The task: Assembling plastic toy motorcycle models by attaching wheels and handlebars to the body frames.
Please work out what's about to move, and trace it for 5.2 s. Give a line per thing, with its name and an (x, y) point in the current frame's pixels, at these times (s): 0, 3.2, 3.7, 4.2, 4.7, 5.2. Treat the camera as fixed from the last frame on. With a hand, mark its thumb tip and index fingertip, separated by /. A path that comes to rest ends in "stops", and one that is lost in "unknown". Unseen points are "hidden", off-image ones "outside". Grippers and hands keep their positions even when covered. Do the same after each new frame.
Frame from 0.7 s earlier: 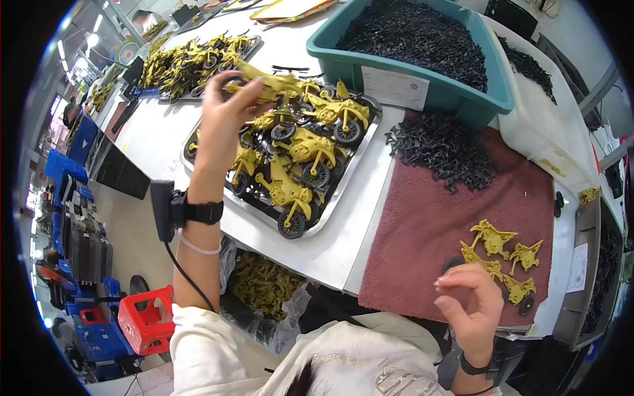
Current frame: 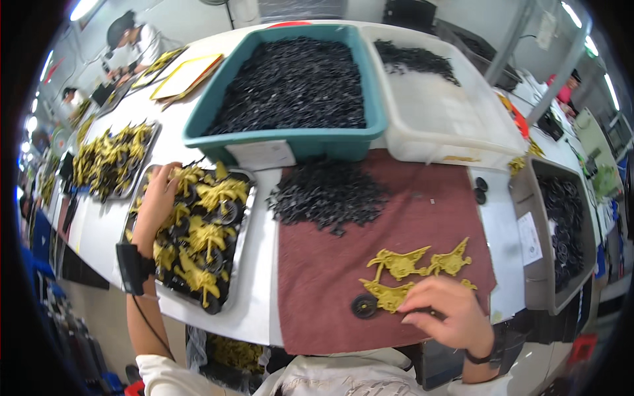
handful of black plastic handlebars: hidden (412, 119) (407, 125) (400, 118) (390, 106) (395, 100)
right hand: (407, 317)/(407, 303) (372, 57)/(372, 49) (402, 112)/(390, 99) (400, 117)/(385, 93) (392, 126)/(383, 91) (389, 118)/(382, 90)

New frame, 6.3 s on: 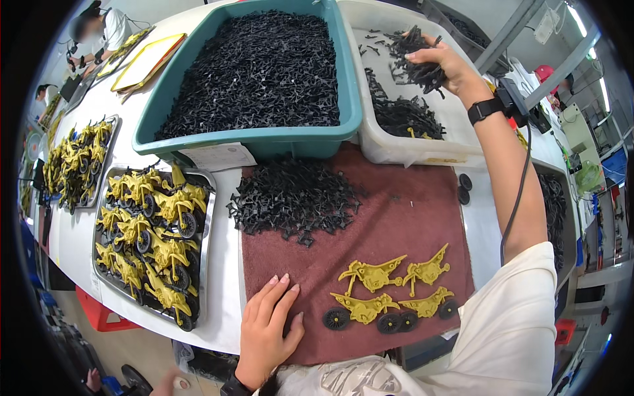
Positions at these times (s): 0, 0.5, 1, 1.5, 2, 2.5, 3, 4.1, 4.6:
handful of black plastic handlebars: (416, 59) (472, 119) (412, 188) (405, 202) (409, 204) (420, 199) stops
handful of black plastic handlebars: hidden hidden hidden hidden hidden hidden hidden (374, 119) (396, 85)
left hand: (295, 319)/(296, 290) (291, 314)/(293, 286) (290, 314)/(293, 285) (289, 313)/(292, 285) (288, 314)/(291, 286) (288, 309)/(292, 283) (291, 304)/(290, 283) (279, 320)/(286, 301) (277, 317)/(287, 300)
right hand: (414, 55)/(404, 40) (479, 111)/(461, 84) (406, 207)/(403, 181) (409, 209)/(408, 179) (418, 211)/(416, 178) (371, 209)/(369, 200) (390, 228)/(379, 223) (382, 147)/(361, 100) (397, 101)/(380, 75)

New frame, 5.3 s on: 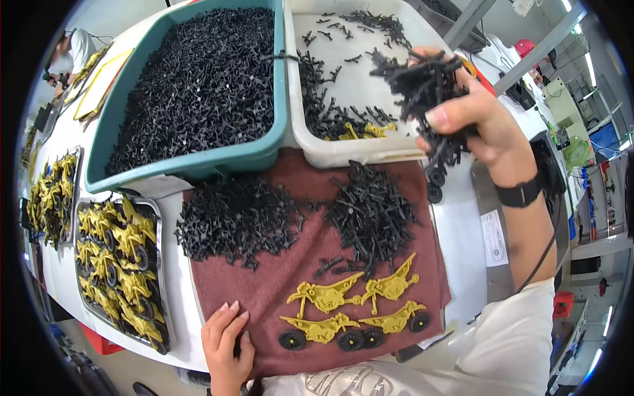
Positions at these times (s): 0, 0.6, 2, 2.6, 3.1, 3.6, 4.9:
handful of black plastic handlebars: (431, 97) (367, 203) (366, 214) stops
black plastic handlebar: (282, 56) (282, 56) (269, 61) (352, 182) hidden hidden hidden
right hand: (433, 116)/(405, 59) (370, 233)/(352, 211) (279, 87)/(270, 63) (384, 192)/(364, 187) (332, 202)/(330, 191) (361, 197)/(372, 189) (405, 327)/(405, 319)

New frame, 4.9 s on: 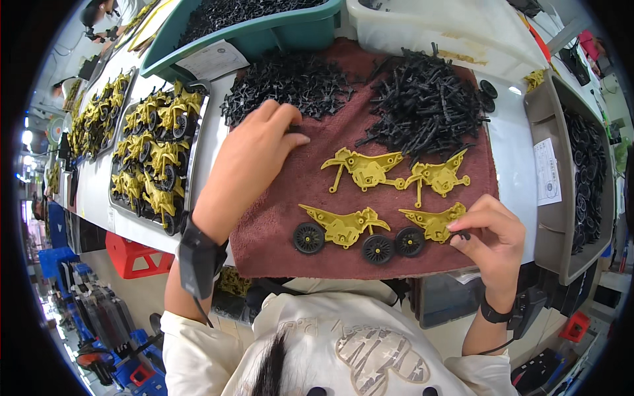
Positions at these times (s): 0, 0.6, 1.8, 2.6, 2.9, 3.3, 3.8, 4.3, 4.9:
yellow motorcycle body half with wheels: (343, 227) (343, 227) (343, 227) (315, 227) (317, 227) (316, 226) (302, 229) (307, 238) (317, 233)
yellow motorcycle shell half: (367, 169) (367, 169) (367, 169) (367, 169) (367, 169) (367, 169) (354, 160) (306, 236) (318, 231)
black plastic handlebar: (464, 236) hidden (369, 241) (331, 203) (320, 204) (324, 206) (329, 205) (329, 206) (347, 203)
left hand: (295, 137)/(291, 124) (260, 150)/(259, 143) (312, 264)/(288, 271) (316, 256)/(306, 268) (310, 266)/(306, 269) (316, 261)/(304, 268) (282, 261)/(266, 253) (284, 250)/(291, 213) (293, 249)/(300, 214)
right hand: (450, 240)/(453, 225) (390, 250)/(399, 237) (377, 240)/(381, 231) (347, 213)/(352, 200) (345, 197)/(348, 183) (359, 197)/(369, 177) (355, 172)/(334, 126) (329, 270)/(333, 227) (353, 238)/(350, 224)

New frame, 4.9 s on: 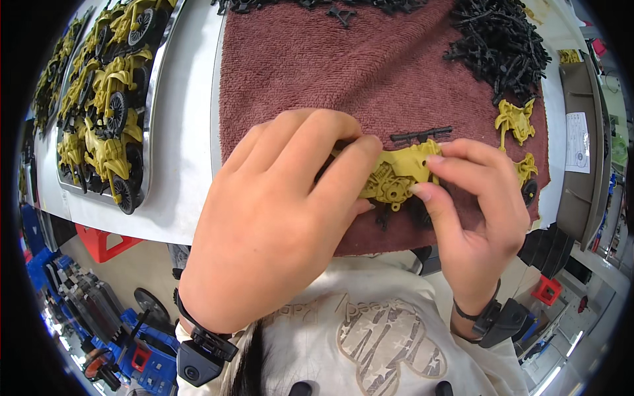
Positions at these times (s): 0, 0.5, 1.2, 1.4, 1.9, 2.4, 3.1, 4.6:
yellow motorcycle body half with wheels: (381, 178) (372, 191) (362, 219) (358, 225) (386, 211) (362, 214) (61, 83) (78, 55)
yellow motorcycle body half with wheels: (524, 171) (524, 171) (524, 171) (524, 171) (524, 171) (524, 171) (524, 171) (494, 192)
yellow motorcycle shell half: (391, 176) (380, 189) (362, 233) (357, 240) (386, 225) (359, 230) (62, 87) (77, 58)
black plastic handlebar: (421, 135) (405, 140) (437, 218) (435, 234) (462, 195) (431, 220) hidden hidden
small black plastic kickstand: (381, 218) (375, 227) (385, 243) (388, 248) (398, 262) hidden hidden hidden
left hand: (345, 206)/(371, 148) (338, 216)/(348, 162) (357, 262)/(326, 196) (363, 272)/(332, 200) (377, 263)/(354, 182) (304, 249)/(277, 160) unknown
right hand: (429, 185)/(438, 166) (409, 196)/(418, 180) (386, 267)/(494, 152) (389, 262)/(422, 186) (429, 251)/(440, 186) (395, 274)/(424, 179) (433, 221)/(434, 215) (485, 210)/(501, 172)

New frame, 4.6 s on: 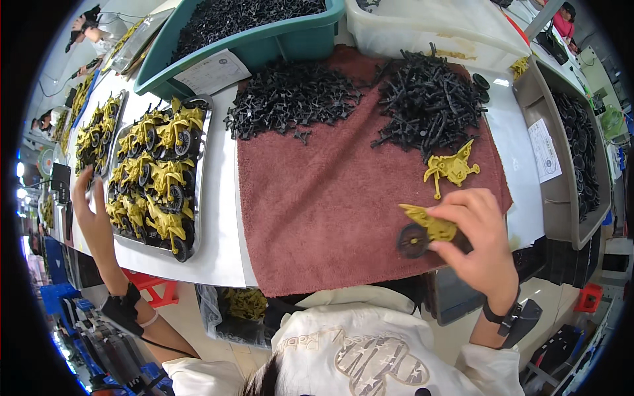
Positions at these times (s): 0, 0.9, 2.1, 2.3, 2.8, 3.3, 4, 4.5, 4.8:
yellow motorcycle body half with wheels: (436, 228) (356, 223) (329, 227) (330, 233) (326, 230) stops
yellow motorcycle shell half: (453, 167) (453, 167) (453, 167) (453, 167) (453, 167) (453, 167) (453, 167) (456, 168) (439, 261)
black plastic handlebar: hidden hidden (368, 230) (366, 236) (374, 214) (343, 202) stops
small black plastic kickstand: hidden hidden (279, 262) (312, 267) hidden hidden hidden (332, 259) (332, 259)
left hand: (97, 183)/(93, 170) (305, 138)/(304, 129) (282, 264)/(273, 259) (316, 270)/(298, 274) (330, 261)/(318, 270) (334, 259)/(320, 272) (340, 267)/(319, 274) (295, 265)/(284, 262) (296, 273)/(277, 252)
right hand: (439, 243)/(438, 210) (413, 140)/(416, 127) (362, 231)/(360, 220) (365, 237)/(358, 225) (376, 227)/(369, 209) (351, 215)/(354, 201) (382, 196)/(388, 174) (465, 187)/(469, 153) (464, 262)/(439, 217)

